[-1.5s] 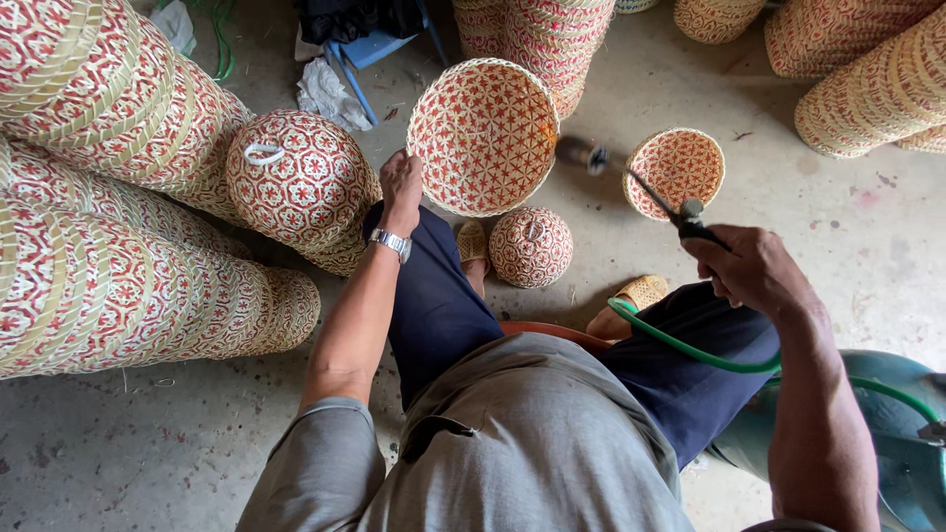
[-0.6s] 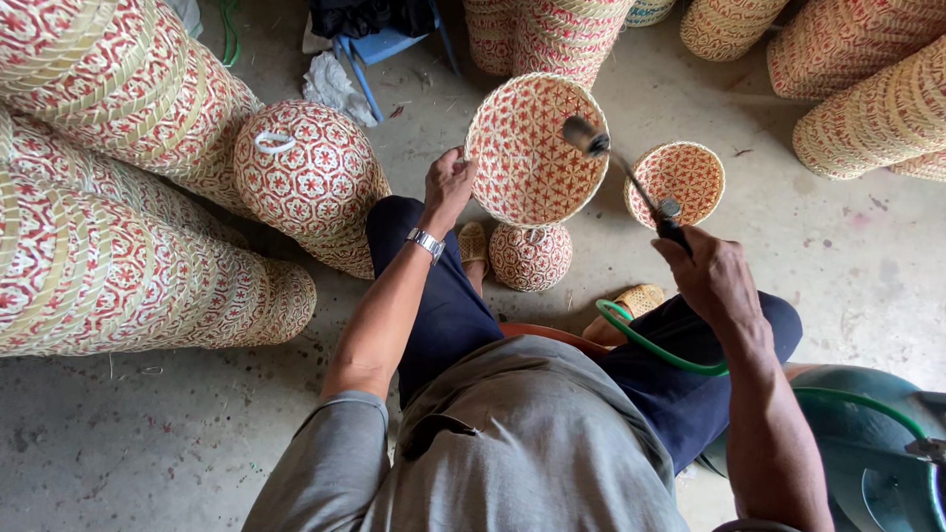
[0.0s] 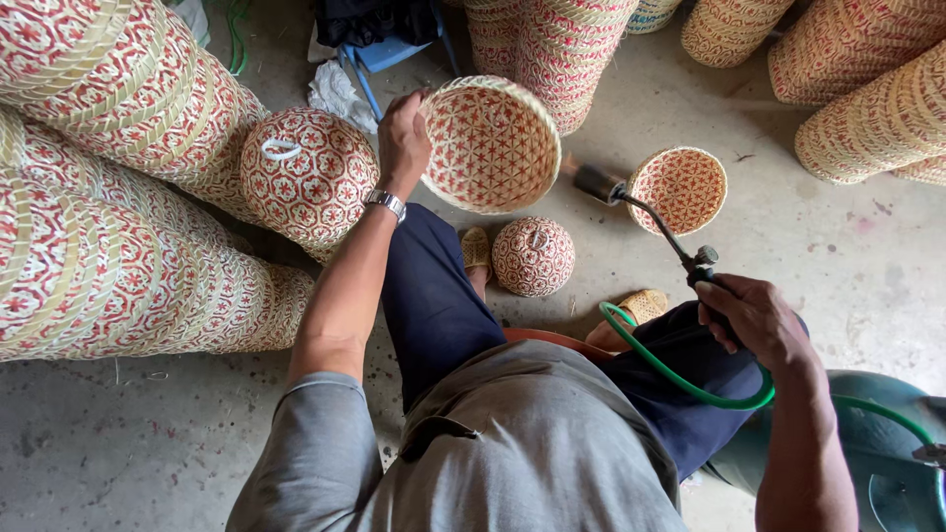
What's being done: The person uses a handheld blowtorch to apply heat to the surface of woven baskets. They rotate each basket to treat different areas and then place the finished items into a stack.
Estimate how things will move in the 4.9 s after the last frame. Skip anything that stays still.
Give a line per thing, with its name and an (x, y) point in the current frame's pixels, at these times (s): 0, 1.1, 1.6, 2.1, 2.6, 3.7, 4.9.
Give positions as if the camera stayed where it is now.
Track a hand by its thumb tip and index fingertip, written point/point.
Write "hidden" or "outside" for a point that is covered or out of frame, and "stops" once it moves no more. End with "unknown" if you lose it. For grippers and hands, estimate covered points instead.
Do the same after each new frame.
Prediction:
gas blowtorch with green hose: (665, 232) (637, 195) (673, 173) (681, 175) (683, 167) (444, 132) (754, 210)
red-patterned woven dome basket: (488, 145) (473, 86) (335, 63) (277, 139) (301, 149) (309, 147) (309, 147)
left hand: (419, 110)/(426, 94) (464, 164)/(462, 163) (320, 118)/(267, 95) (246, 195)/(248, 145) (295, 155)/(242, 128) (327, 178)/(227, 141) (521, 223)/(517, 204)
right hand: (701, 286)/(703, 316) (682, 254)/(682, 279) (690, 238)/(679, 246) (696, 240)/(685, 248) (696, 238)/(687, 244) (499, 169)/(515, 186) (749, 263)/(733, 268)

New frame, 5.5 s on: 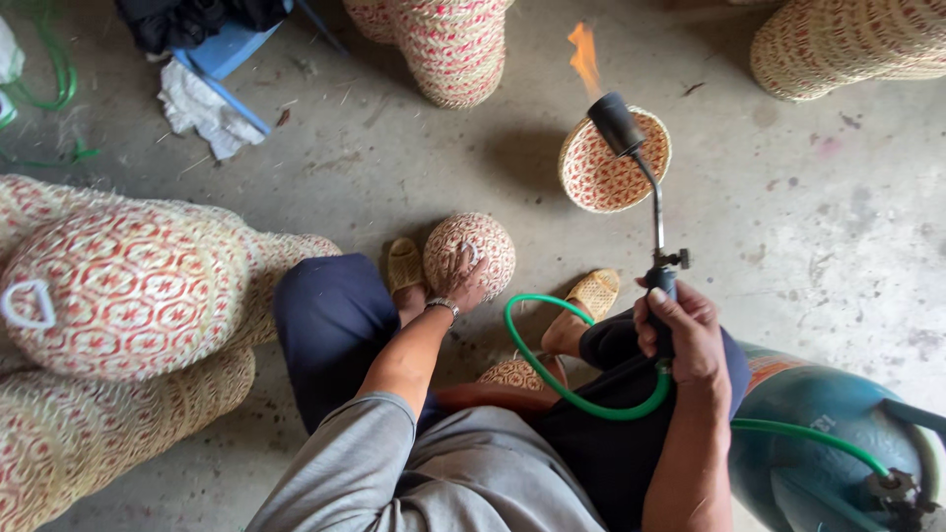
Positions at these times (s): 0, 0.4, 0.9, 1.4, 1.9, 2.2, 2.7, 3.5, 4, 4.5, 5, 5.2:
gas blowtorch with green hose: (658, 222) (643, 221) (634, 219) (655, 207) (659, 204) (661, 205) (672, 201) (604, 198) (570, 239) (557, 251) (709, 223) (740, 240)
red-patterned woven dome basket: (469, 256) (472, 265) (473, 268) (492, 246) (491, 238) (500, 248) (492, 242) (457, 281) (471, 370) (477, 371) (468, 304) (401, 258)
red-patterned woven dome basket: hidden hidden hidden hidden hidden hidden hidden (528, 269) (512, 372) (506, 389) (531, 340) (557, 338)
left hand: (486, 290)/(485, 257) (483, 280)/(479, 272) (489, 278)/(483, 271) (497, 256)/(497, 241) (491, 245)/(483, 226) (500, 253)/(496, 246) (467, 221)/(464, 219) (383, 246)/(388, 230) (513, 319)/(488, 261) (509, 310)/(490, 260) (421, 299)/(408, 280) (353, 277)/(339, 265)
right hand: (654, 293)/(641, 284) (646, 293)/(632, 281) (638, 295)/(626, 282) (649, 270)/(644, 268) (649, 267)/(645, 253) (652, 269)/(648, 256) (659, 266)/(656, 250) (540, 289)/(558, 279) (528, 333)/(543, 321) (526, 345)/(545, 336) (620, 304)/(642, 303) (646, 302)/(668, 299)

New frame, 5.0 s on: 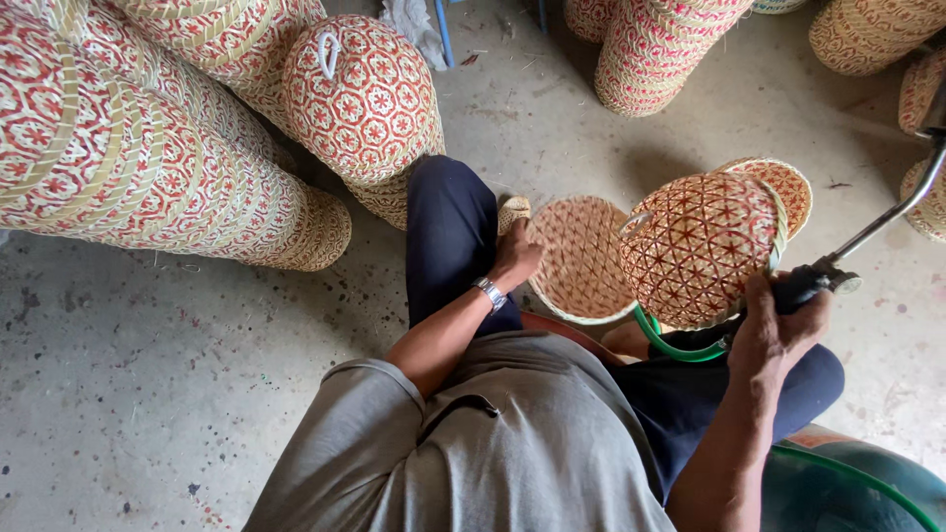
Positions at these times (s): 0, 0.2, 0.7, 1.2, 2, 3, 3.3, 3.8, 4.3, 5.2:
gas blowtorch with green hose: (879, 225) (909, 240) (748, 222) (696, 225) (721, 219) (683, 200) (636, 204) (649, 201) (790, 176) (651, 209)
red-patterned woven dome basket: (584, 259) (559, 188) (554, 98) (555, 75) (571, 97) (579, 152) (609, 155) (610, 154) (654, 201) (608, 160)
red-patterned woven dome basket: (701, 248) (739, 240) (633, 288) stops
left hand: (535, 245)/(530, 226) (500, 195)/(493, 181) (512, 154)/(493, 135) (511, 132)/(497, 111) (502, 135)/(503, 103) (514, 140)/(510, 105) (538, 173)/(543, 156) (558, 199)/(548, 177) (578, 243)/(565, 211) (547, 193)/(543, 172)
right hand: (756, 279)/(776, 285) (788, 278)/(809, 283) (719, 283)/(718, 300) (694, 295)/(700, 308) (725, 291)/(724, 318) (693, 264)/(701, 292) (647, 270)/(662, 274) (656, 275)/(672, 272) (724, 246)/(740, 253) (656, 270)/(670, 280)

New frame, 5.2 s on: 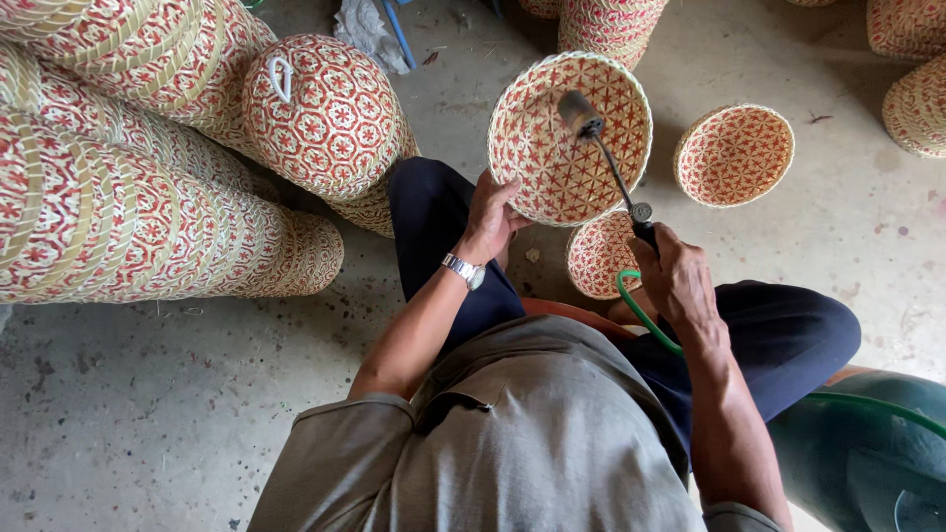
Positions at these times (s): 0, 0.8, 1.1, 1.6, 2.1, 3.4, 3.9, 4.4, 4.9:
gas blowtorch with green hose: (618, 180) (614, 212) (630, 207) (670, 179) (637, 203) (697, 209) (712, 192) (697, 193) (684, 209)
red-patterned woven dome basket: (571, 139) (499, 80) (501, 80) (516, 96) (545, 123) (544, 99) (522, 113) (510, 80) (511, 62)
left hand: (515, 180)/(509, 161) (474, 151)/(443, 130) (475, 152)/(444, 132) (456, 122)/(454, 105) (481, 124)/(475, 117) (524, 94)/(516, 53) (462, 81)/(469, 80) (418, 85)/(433, 73) (432, 91)/(451, 72)
right hand: (631, 240)/(646, 248) (646, 275)/(648, 268) (655, 264)/(659, 259) (694, 242)/(694, 268) (662, 257)/(667, 267) (723, 267)/(717, 300) (740, 252)/(736, 283) (741, 267)/(728, 283) (717, 269)/(715, 300)

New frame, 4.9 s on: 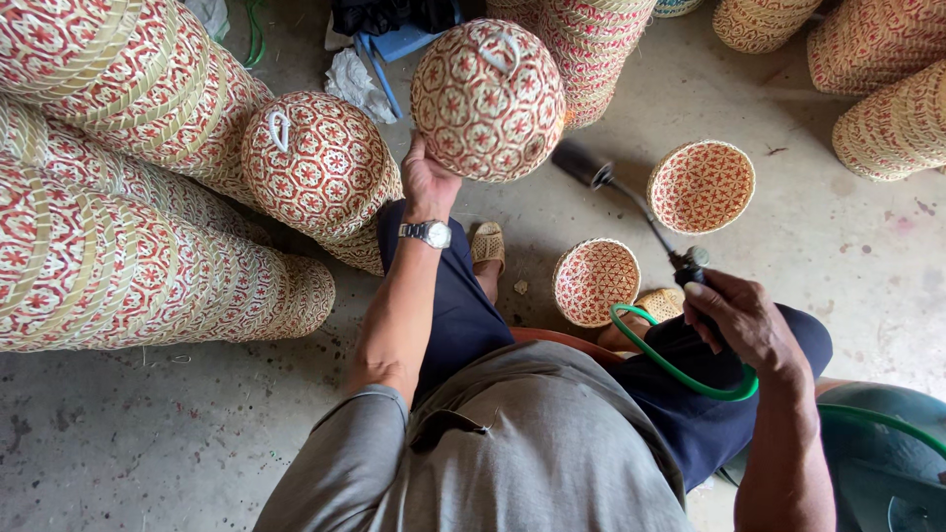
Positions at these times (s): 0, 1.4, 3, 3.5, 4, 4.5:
gas blowtorch with green hose: (655, 229) (690, 207) hidden (644, 176) (647, 191) (651, 185)
red-patterned woven dome basket: (488, 100) (509, 110) (351, 139) (290, 155) (306, 127) (307, 136)
left hand: (415, 128)/(432, 110) (443, 115)/(451, 105) (281, 184)/(261, 176) (306, 128)/(209, 92) (293, 79)/(261, 61) (295, 97)/(254, 77)
right hand: (689, 283)/(690, 312) (717, 251)/(713, 275) unknown

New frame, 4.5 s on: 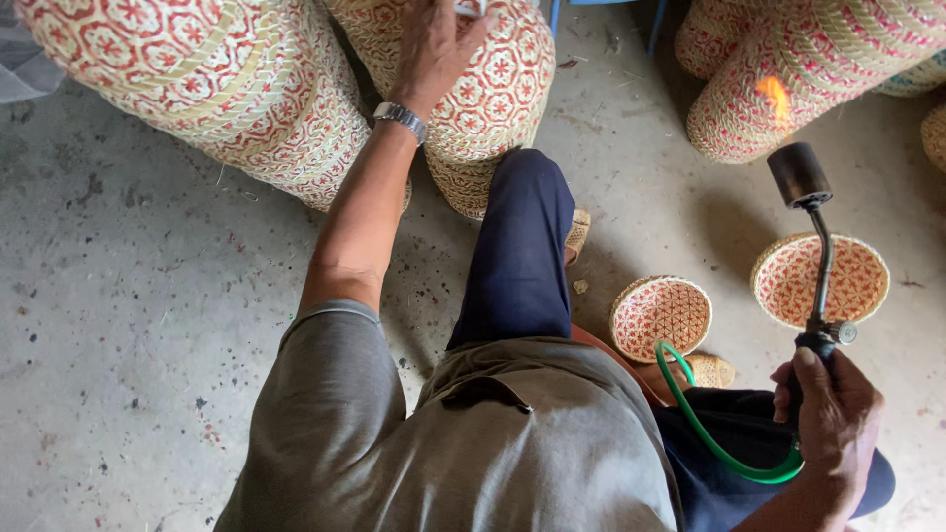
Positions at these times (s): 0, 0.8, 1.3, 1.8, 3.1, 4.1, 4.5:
gas blowtorch with green hose: (822, 281) (918, 349) (896, 314) (840, 315) (802, 317) (903, 309) (922, 301)
red-patterned woven dome basket: (661, 318) (661, 318) (642, 314) (684, 169) (734, 203) (740, 264) (737, 323)
left hand: (492, 20)/outside (643, 305)/(639, 268) (623, 288)/(614, 276) (638, 208)/(629, 187) (654, 218)/(659, 187) (663, 310)/(670, 288) (668, 270)/(678, 218)
right hand: (806, 350)/(787, 361) (879, 406)/(861, 387) (871, 378)/(848, 360) (819, 373)/(797, 377) (770, 381)/(774, 394) (792, 346)/(809, 368) (842, 369)/(855, 379)

